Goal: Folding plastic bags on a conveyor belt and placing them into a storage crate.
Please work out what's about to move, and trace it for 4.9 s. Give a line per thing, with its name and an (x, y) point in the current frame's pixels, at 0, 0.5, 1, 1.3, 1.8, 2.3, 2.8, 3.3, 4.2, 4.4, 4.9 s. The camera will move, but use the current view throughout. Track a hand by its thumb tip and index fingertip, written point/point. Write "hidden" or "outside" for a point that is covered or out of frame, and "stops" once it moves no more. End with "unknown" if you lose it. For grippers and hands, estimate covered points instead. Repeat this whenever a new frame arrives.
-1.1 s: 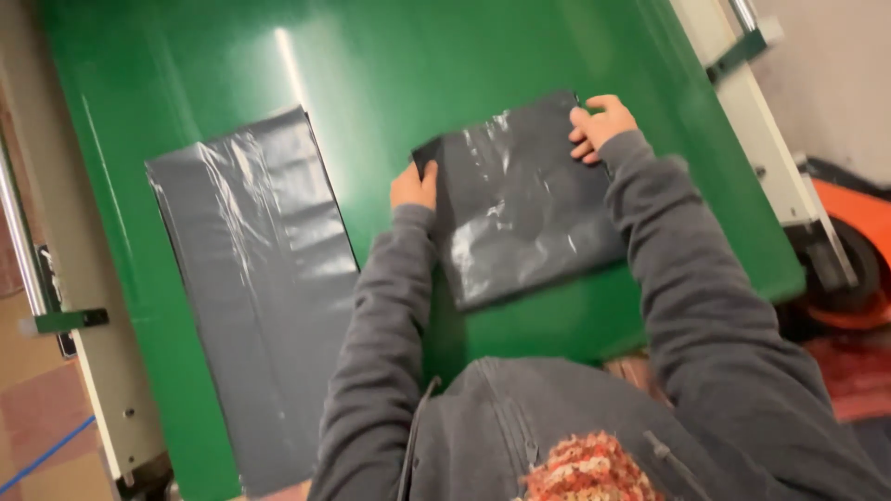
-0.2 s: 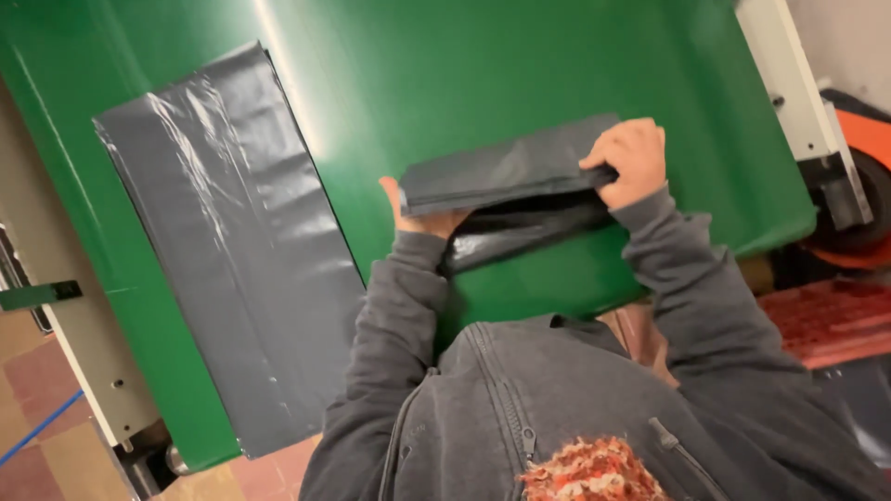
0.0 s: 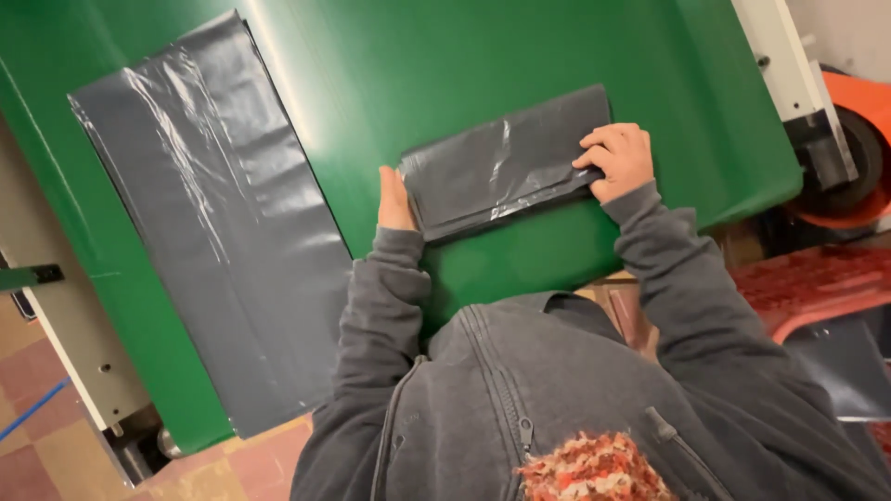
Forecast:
dark gray plastic bag: (507, 164) (524, 174) (540, 192) (538, 204) (534, 217) stops
dark gray plastic bag: (216, 225) (216, 225) (216, 225) (216, 225) (157, 384) (155, 393) (241, 231) (205, 230) (178, 314) (225, 314) (285, 270)
left hand: (390, 177)/(419, 159) (485, 257)/(480, 250) (495, 190)/(478, 190) (481, 207)/(456, 206) (291, 474)/(242, 439) outside/(203, 493) (114, 205)/(107, 205) (152, 215)/(124, 200) (193, 359)/(187, 351) (255, 379)/(255, 366) (258, 257)/(230, 249)
right hand: (594, 170)/(582, 164) (511, 260)/(489, 230) (570, 210)/(559, 199) (584, 230)/(577, 221) (337, 442)/(285, 414) (329, 411)/(305, 410) (323, 157)/(333, 151) (272, 151)/(272, 119) (237, 359)/(189, 328) (280, 366)/(245, 354) (335, 263)/(336, 268)

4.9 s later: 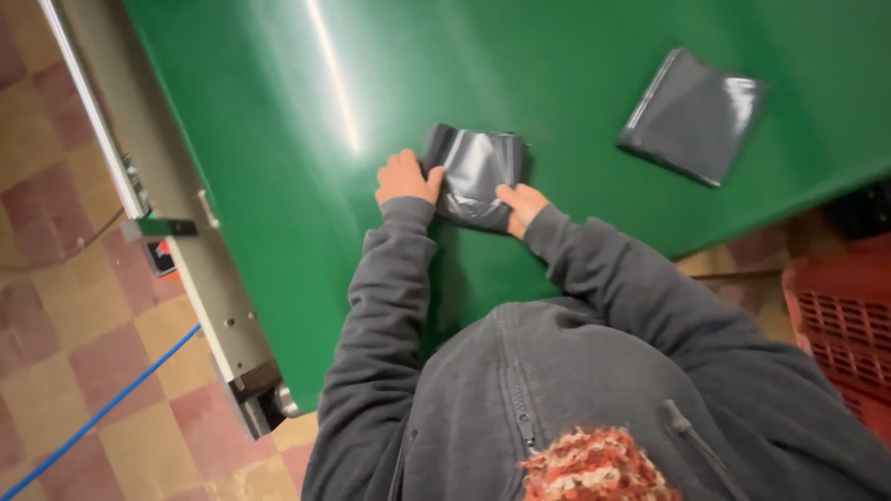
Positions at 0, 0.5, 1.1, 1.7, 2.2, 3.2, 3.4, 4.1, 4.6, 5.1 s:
dark gray plastic bag: (476, 177) (700, 125) (712, 137) outside outside outside outside outside hidden hidden
dark gray plastic bag: hidden hidden hidden hidden hidden outside outside (853, 192) (760, 126) (716, 107)
left hand: (443, 170)/(414, 163) (654, 104)/(630, 99) (677, 119)/(640, 109) outside outside (807, 332)/(819, 279) (748, 328)/(755, 273) (744, 316)/(759, 305) (623, 114)/(617, 114) (592, 89)/(571, 86)
right hand: (501, 187)/(498, 196) (736, 110)/(755, 112) (739, 127)/(765, 122) outside outside outside (873, 205)/outside (880, 215)/outside (858, 16)/(782, 60) (708, 51)/(766, 4)

